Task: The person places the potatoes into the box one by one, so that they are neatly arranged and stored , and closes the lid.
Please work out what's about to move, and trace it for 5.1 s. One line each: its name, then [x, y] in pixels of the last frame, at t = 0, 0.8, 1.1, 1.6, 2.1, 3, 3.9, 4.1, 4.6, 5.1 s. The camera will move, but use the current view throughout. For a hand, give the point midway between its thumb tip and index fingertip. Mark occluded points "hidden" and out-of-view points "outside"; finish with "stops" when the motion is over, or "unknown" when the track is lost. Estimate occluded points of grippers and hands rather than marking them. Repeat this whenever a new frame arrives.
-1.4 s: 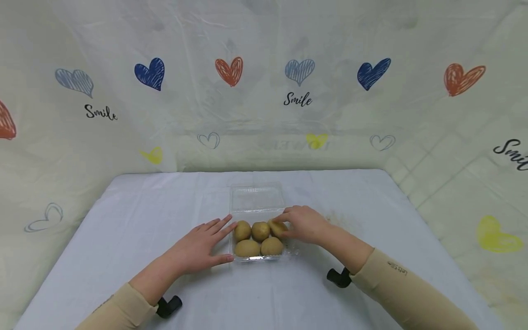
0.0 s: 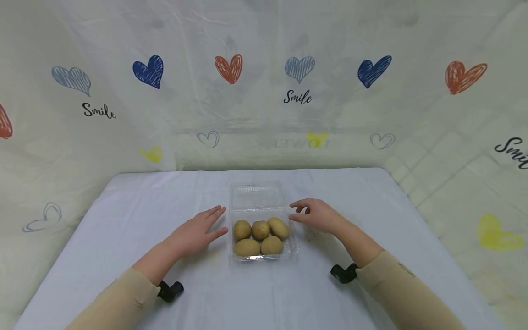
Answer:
left hand: [233, 220] [240, 215] [240, 214] [238, 211] [235, 215] [237, 227] [241, 238] stops
right hand: [296, 213] [293, 211] [292, 212] [295, 207] [300, 217] [303, 223] [300, 232] stops

